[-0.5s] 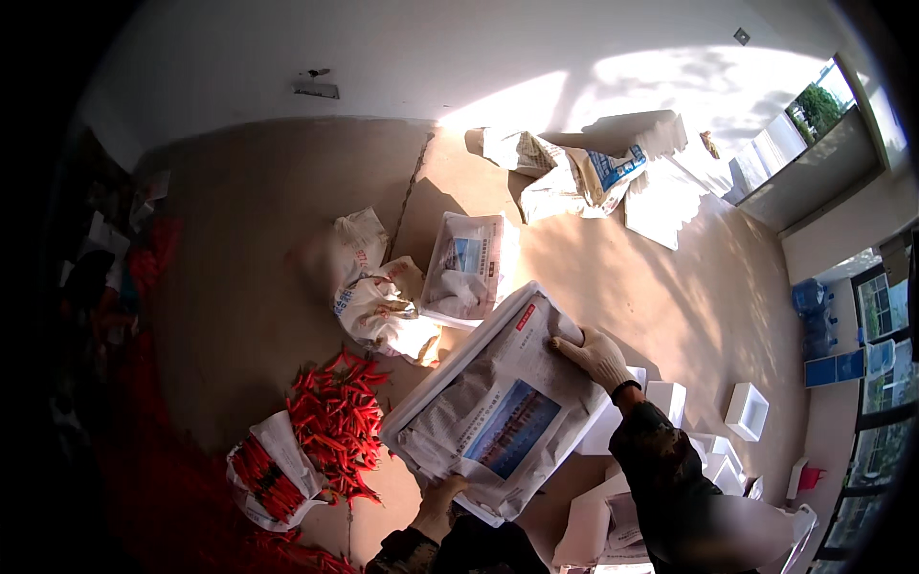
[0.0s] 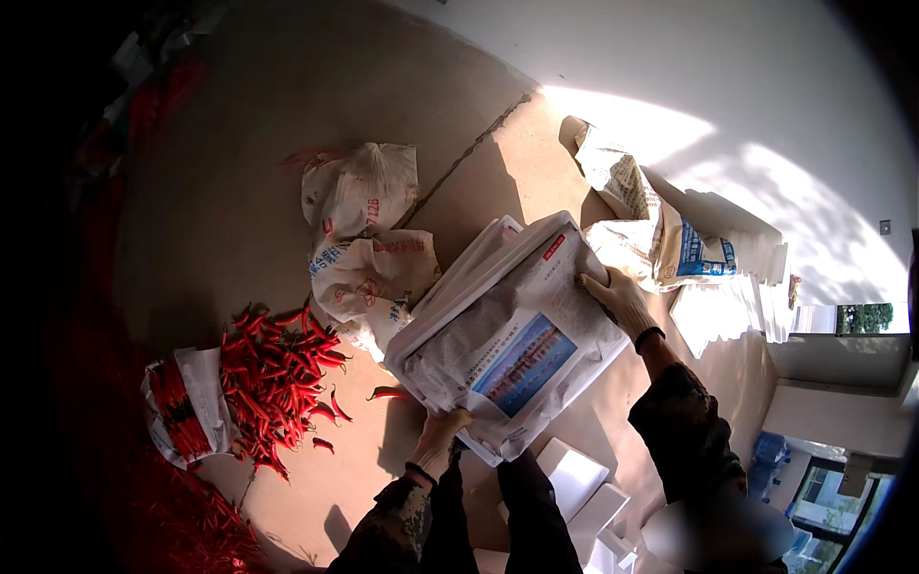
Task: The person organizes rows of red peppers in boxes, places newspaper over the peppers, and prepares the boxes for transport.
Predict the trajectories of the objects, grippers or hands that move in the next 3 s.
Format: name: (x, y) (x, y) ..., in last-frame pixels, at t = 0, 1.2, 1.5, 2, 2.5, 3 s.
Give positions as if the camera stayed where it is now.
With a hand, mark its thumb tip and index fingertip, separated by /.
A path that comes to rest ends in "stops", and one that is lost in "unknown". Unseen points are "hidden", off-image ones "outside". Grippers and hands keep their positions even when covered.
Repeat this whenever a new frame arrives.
white foam box covered with newspaper: (507, 339) (546, 302) (533, 301) stops
left hand: (466, 418)/(459, 403) (516, 420)/(484, 412) (473, 524)/(470, 518) (498, 567)/(501, 562) outside (212, 521)/(213, 519)
right hand: (579, 279)/(590, 279) (568, 234)/(562, 224) (477, 412)/(471, 389) (449, 481)/(455, 464) (344, 513)/(359, 515) (220, 450)/(227, 458)

